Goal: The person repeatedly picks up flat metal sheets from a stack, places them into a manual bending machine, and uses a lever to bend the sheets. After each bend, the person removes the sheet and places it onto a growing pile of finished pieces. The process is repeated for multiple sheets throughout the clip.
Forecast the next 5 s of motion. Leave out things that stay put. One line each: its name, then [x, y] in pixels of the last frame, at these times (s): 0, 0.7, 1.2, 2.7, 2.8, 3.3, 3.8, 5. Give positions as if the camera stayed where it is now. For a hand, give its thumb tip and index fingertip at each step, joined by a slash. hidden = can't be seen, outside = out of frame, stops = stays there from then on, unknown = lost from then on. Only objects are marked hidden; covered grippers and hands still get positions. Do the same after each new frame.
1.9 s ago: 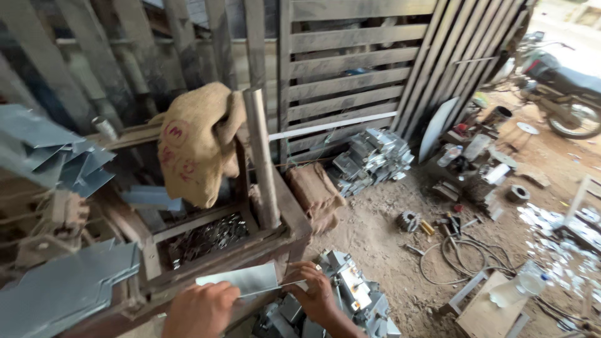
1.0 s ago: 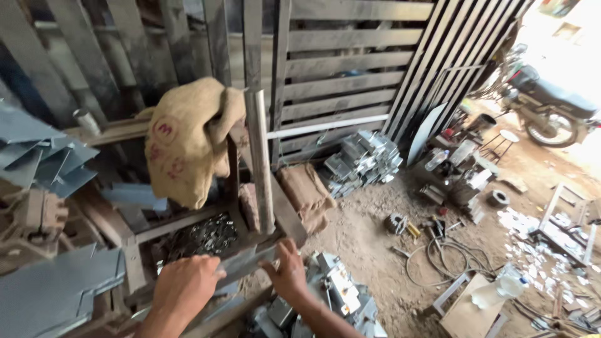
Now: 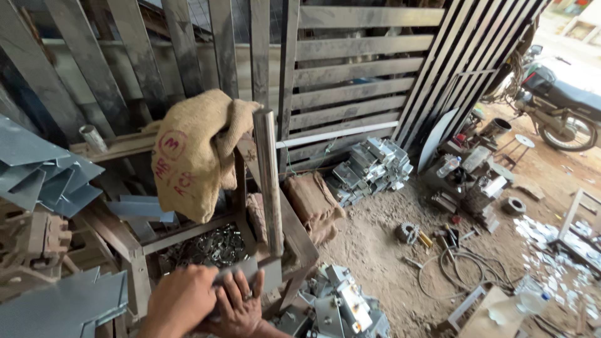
notched grey metal sheet: [237, 276] [231, 276] [231, 265] [227, 315] [224, 312] [223, 309] [228, 275] [216, 275]
steel pipe lever: [269, 184] [269, 184] [269, 184] outside outside [333, 333] [275, 183] [275, 183]
left hand: [212, 287]/[207, 286] [227, 276]/[213, 271] [226, 262]/[211, 254] outside/[268, 296] outside/[267, 297] outside/[268, 297] [236, 262]/[221, 256] [236, 270]/[213, 250]
right hand: [199, 323]/[220, 290] outside outside/[182, 337] outside outside outside [336, 293]/[318, 258] [262, 265]/[271, 261]

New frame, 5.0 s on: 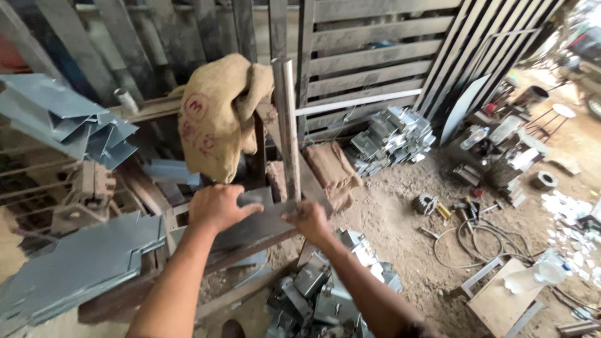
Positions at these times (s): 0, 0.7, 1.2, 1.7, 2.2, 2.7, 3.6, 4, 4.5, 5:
notched grey metal sheet: [246, 218] [261, 236] [252, 243] [252, 244] [248, 243] [285, 280] [284, 271] [283, 266] [267, 245] [264, 244]
left hand: [264, 210]/[244, 194] [233, 256]/[228, 248] [253, 289]/[264, 283] [264, 286]/[266, 282] [259, 284]/[260, 284] [238, 312]/[246, 302] [247, 300]/[251, 294] [250, 291]/[253, 284] [224, 252]/[227, 251] [223, 257]/[225, 264]
right hand: [287, 215]/[294, 211] [297, 260]/[292, 256] [281, 286]/[272, 282] [340, 293]/[340, 286] [366, 298]/[366, 297] [358, 257]/[324, 259] [327, 245]/[309, 252] [331, 231]/[305, 229] [314, 233]/[305, 232] [310, 239]/[299, 247]

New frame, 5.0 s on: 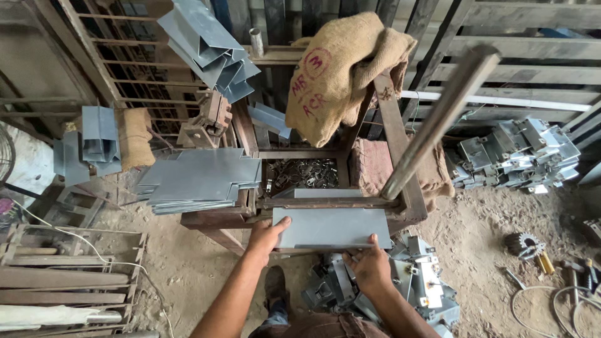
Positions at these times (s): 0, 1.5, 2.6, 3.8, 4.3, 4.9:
steel pipe lever: [438, 124] [438, 124] [438, 124] [438, 124] [438, 124] [457, 245]
left hand: [289, 219]/[288, 226] [288, 218]/[288, 217] [289, 217]/[289, 216] [289, 218]/[289, 215] [254, 231]/[254, 231] [352, 244]/[340, 239]
right hand: [377, 236]/[362, 239] [367, 218]/[369, 219] [370, 217]/[371, 218] [370, 216]/[371, 219] [459, 211]/[442, 219] [497, 264]/[492, 265]

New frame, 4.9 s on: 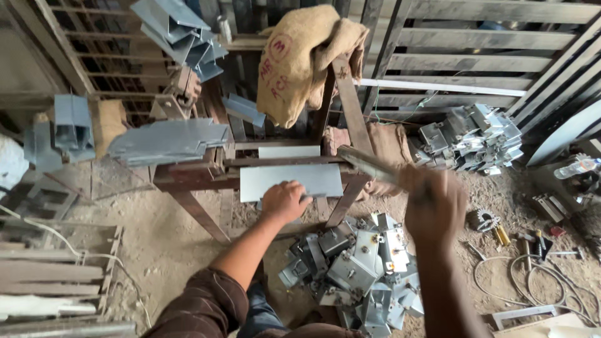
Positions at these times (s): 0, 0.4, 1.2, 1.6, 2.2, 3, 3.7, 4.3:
notched grey metal sheet: [291, 178] [295, 178] [297, 179] [298, 155] [295, 151] [293, 177] stops
steel pipe lever: [390, 174] [369, 221] [367, 228] [375, 133] [360, 75] stops
left hand: [313, 198]/[302, 195] [317, 196]/[304, 188] [320, 195]/[307, 189] [320, 168]/[311, 138] [320, 150]/[306, 127] [286, 180]/[277, 149] [283, 213]/[289, 214] [288, 217]/[293, 219]
right hand: [417, 181]/[416, 185] [378, 283]/[379, 288] [374, 279]/[383, 250] [449, 141]/[423, 112] [331, 161]/[350, 151] [298, 202]/[289, 196] [305, 236]/[307, 222] [342, 269]/[341, 268]

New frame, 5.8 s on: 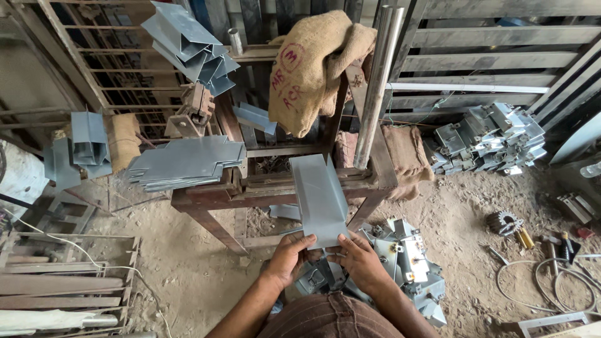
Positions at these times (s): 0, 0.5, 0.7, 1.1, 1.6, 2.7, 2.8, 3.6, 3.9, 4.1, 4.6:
notched grey metal sheet: [319, 200] [318, 201] [318, 201] [317, 208] [359, 253] hidden hidden [277, 219] stops
notched grey metal sheet: [186, 158] [186, 158] [186, 158] [186, 158] [186, 158] [186, 158] [186, 158] [186, 158] [186, 158] [186, 158] [185, 140]
left hand: [312, 236]/[318, 235] [310, 237]/[316, 237] [310, 237]/[316, 237] [311, 250]/[317, 250] [278, 273]/[282, 277] [241, 239]/[245, 239] [246, 241]/[250, 241] [285, 259]/[289, 258] [245, 212]/[247, 212] [225, 203]/[225, 198] [205, 164]/[199, 154]
right hand: [343, 235]/[333, 233] [341, 237]/[331, 234] [341, 237]/[330, 234] [339, 245]/[329, 244] [390, 284]/[387, 294] [320, 218]/[315, 220] [323, 225]/[318, 227] [376, 287]/[372, 293] [331, 236]/[328, 238] [285, 204]/[284, 201] [220, 170]/[219, 150]

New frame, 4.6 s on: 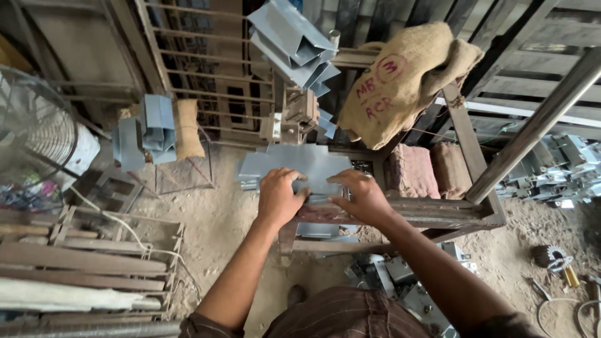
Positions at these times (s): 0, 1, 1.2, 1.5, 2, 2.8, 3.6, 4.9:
notched grey metal sheet: [299, 166] [300, 166] [302, 165] [306, 164] [308, 163] [375, 147] [415, 229] [422, 268]
left hand: [309, 191]/[303, 180] [312, 198]/[305, 183] [315, 196]/[305, 181] [317, 183]/[308, 174] [308, 171]/[308, 157] [354, 177]/[362, 155] [332, 233]/[305, 208] [373, 263]/[379, 260]
right hand: [328, 201]/[328, 179] [333, 198]/[329, 177] [333, 201]/[328, 179] [329, 184]/[328, 174] [329, 172]/[329, 163] [356, 189]/[361, 171] [448, 253]/[440, 246] [452, 274]/[434, 271]

